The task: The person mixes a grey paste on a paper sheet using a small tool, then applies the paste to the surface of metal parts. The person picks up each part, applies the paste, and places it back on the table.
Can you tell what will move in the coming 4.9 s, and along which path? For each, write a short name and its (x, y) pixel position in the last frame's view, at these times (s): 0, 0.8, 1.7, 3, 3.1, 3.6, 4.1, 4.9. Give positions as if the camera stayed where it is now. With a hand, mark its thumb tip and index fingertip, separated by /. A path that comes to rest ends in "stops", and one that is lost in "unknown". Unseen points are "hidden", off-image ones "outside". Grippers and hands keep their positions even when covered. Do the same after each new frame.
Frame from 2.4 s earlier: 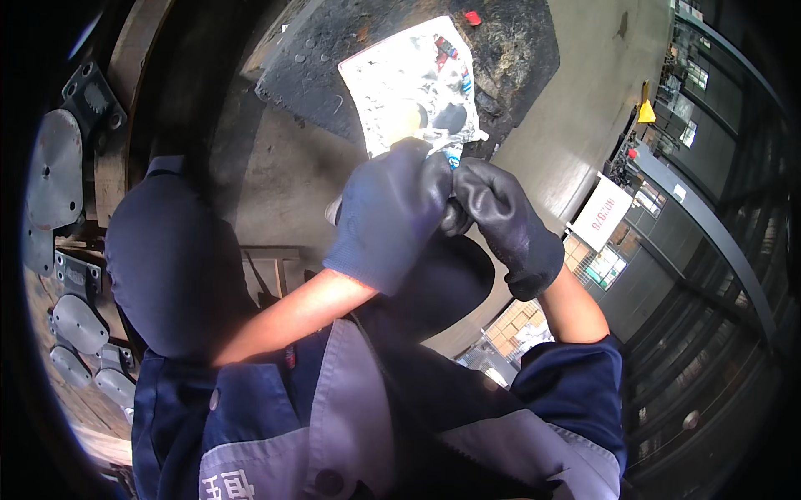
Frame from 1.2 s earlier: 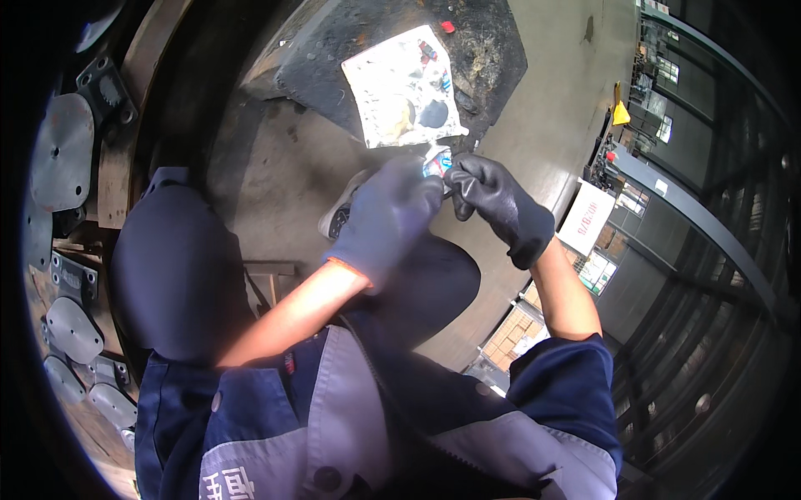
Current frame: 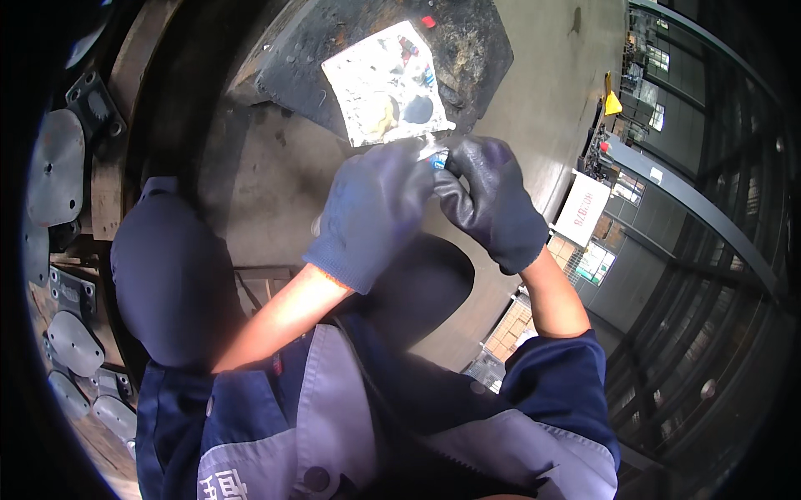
blue and white squeeze tube: (436, 154) (424, 141) (425, 134) hidden hidden (430, 50) (430, 50) (447, 14)
left hand: (422, 171)/(416, 158) (422, 159)/(405, 162) (421, 148)/(412, 162) (409, 191)/(395, 204) (408, 195)/(396, 206) (388, 213)/(381, 209) (458, 29)/(466, 2) (426, 12)/(419, 1)
right hand: (445, 171)/(445, 154) (431, 155)/(438, 156) (433, 155)/(420, 150) (428, 50)/(432, 40) (421, 53)/(425, 48) (468, 141)/(459, 125) (425, 216)/(428, 210) (430, 205)/(435, 202)

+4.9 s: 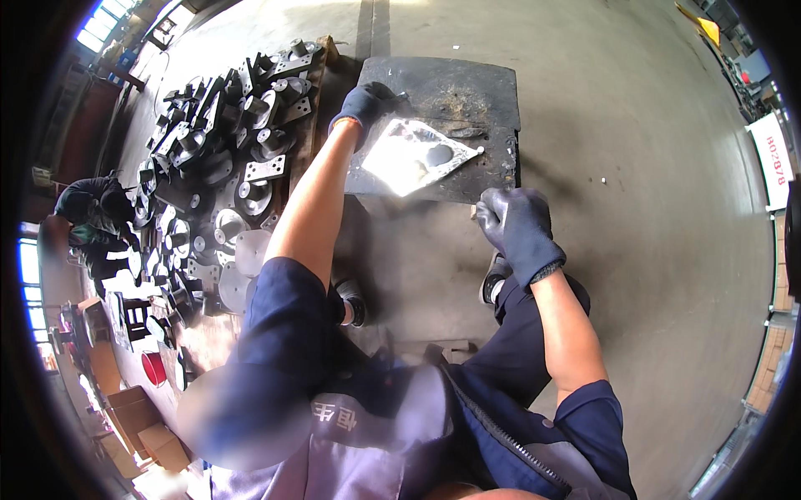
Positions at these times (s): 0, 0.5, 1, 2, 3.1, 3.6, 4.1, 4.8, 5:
blue and white squeeze tube: (397, 101) (376, 136) (380, 134) (380, 143) stops
small flat metal spatula: (466, 132) (466, 132) (466, 132) (466, 132) (466, 132) (466, 131) (474, 116) (439, 226) (469, 196)
left hand: (402, 107)/(396, 105) (375, 140)/(371, 136) (377, 138)/(374, 134) (379, 196)/(361, 154) (397, 198)/(380, 171) (397, 191)/(380, 178) (393, 189)/(389, 178) (436, 240)/(446, 219) (420, 243)/(415, 225)
right hand: (481, 208)/(492, 206) (487, 205)/(493, 204) (482, 204)/(492, 204) (505, 153)/(498, 143) (495, 123)/(493, 120) (490, 125)/(489, 122) (493, 138)/(496, 133) (453, 226)/(445, 219) (481, 207)/(476, 199)

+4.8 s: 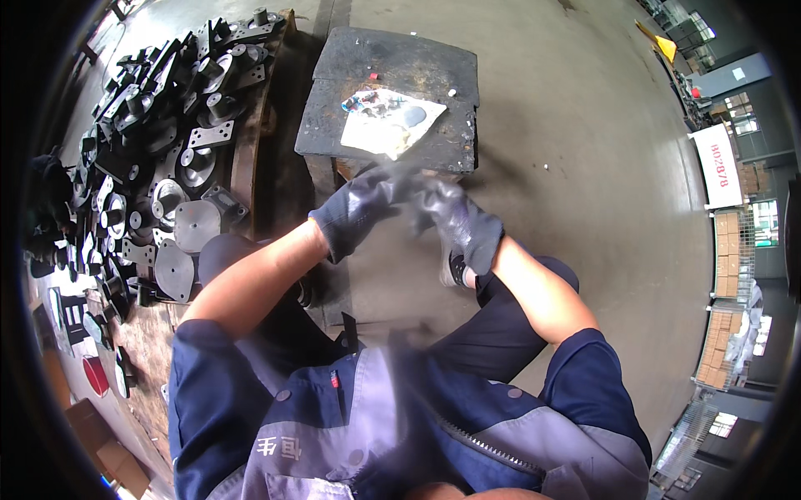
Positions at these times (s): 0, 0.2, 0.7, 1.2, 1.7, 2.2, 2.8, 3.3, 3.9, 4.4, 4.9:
small flat metal spatula: (408, 185) (436, 160) (422, 145) (424, 144) (419, 142) (414, 141) (423, 145) (418, 148) (416, 150) stops
left hand: (406, 198)/(412, 181) (380, 208)/(374, 191) (351, 177)/(358, 152) (347, 173)/(355, 154) (349, 170)/(356, 155) (350, 172)/(358, 154) stops
right hand: (421, 186)/(411, 181) (445, 172)/(439, 165) (435, 157)/(438, 157) (431, 158)/(437, 159) (422, 155)/(433, 149) (423, 151)/(430, 146) (423, 160)/(431, 154) (423, 157)/(431, 152) (424, 152)/(432, 153) (424, 158)/(430, 155) (414, 161)/(428, 155)

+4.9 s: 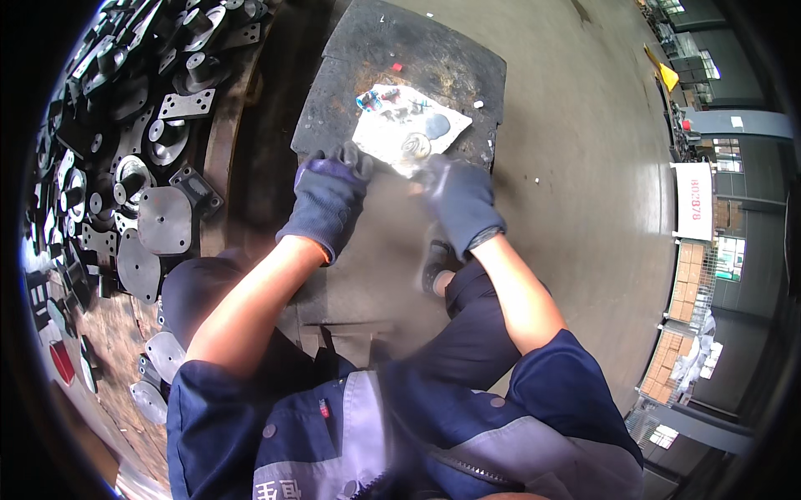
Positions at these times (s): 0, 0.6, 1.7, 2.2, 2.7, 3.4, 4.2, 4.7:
small flat metal spatula: (419, 159) (437, 148) (440, 141) (420, 154) (435, 143) (418, 165) (429, 159) (421, 156)
right hand: (425, 175)/(439, 169) (432, 176)/(441, 170) (455, 164)/(453, 156) (442, 175)/(443, 173) (435, 178)/(445, 163) (435, 178)/(440, 176) stops

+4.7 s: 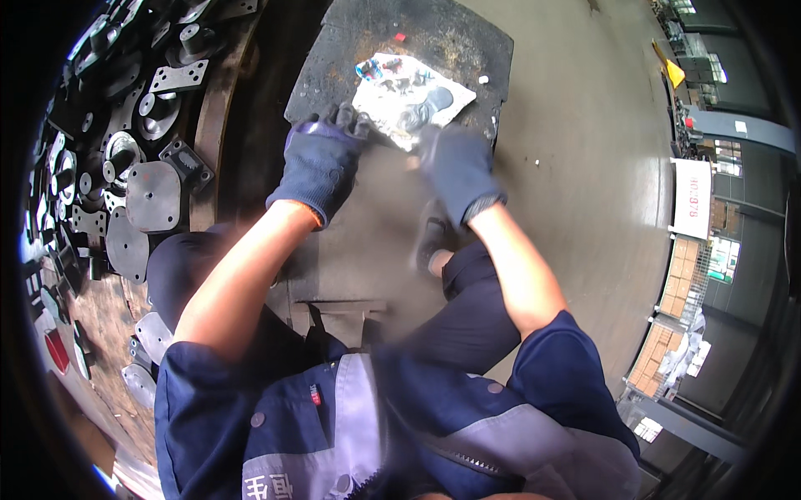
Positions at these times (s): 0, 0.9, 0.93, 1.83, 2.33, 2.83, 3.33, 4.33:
small flat metal spatula: (419, 129) (423, 133) (418, 137) (433, 138) (413, 143) (430, 119) (432, 126) (428, 126)
right hand: (433, 157)/(435, 151) (431, 154)/(435, 151) (431, 155)/(433, 154) (436, 156)/(444, 156) (415, 170)/(419, 173) (439, 152)/(443, 145) (442, 150)/(445, 147) (447, 144)/(450, 139)

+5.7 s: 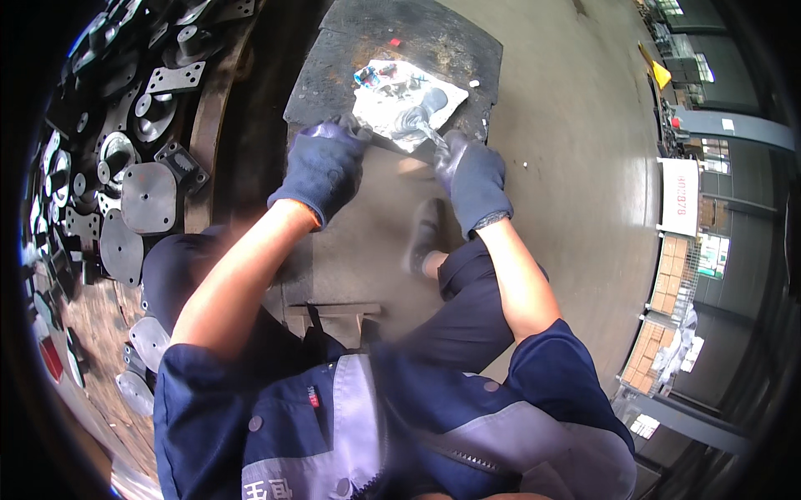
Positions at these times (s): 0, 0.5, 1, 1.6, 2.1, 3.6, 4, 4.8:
small flat metal spatula: (433, 135) (420, 114) (422, 111) (420, 118) (431, 119) (447, 135) (450, 137) (439, 140)
right hand: (438, 157)/(449, 146) (427, 133)/(432, 125) (449, 124)/(447, 120) (436, 133)/(433, 122) (434, 131)/(455, 108) (460, 153)/(465, 148) (460, 156)/(467, 154) (449, 151)/(448, 156)

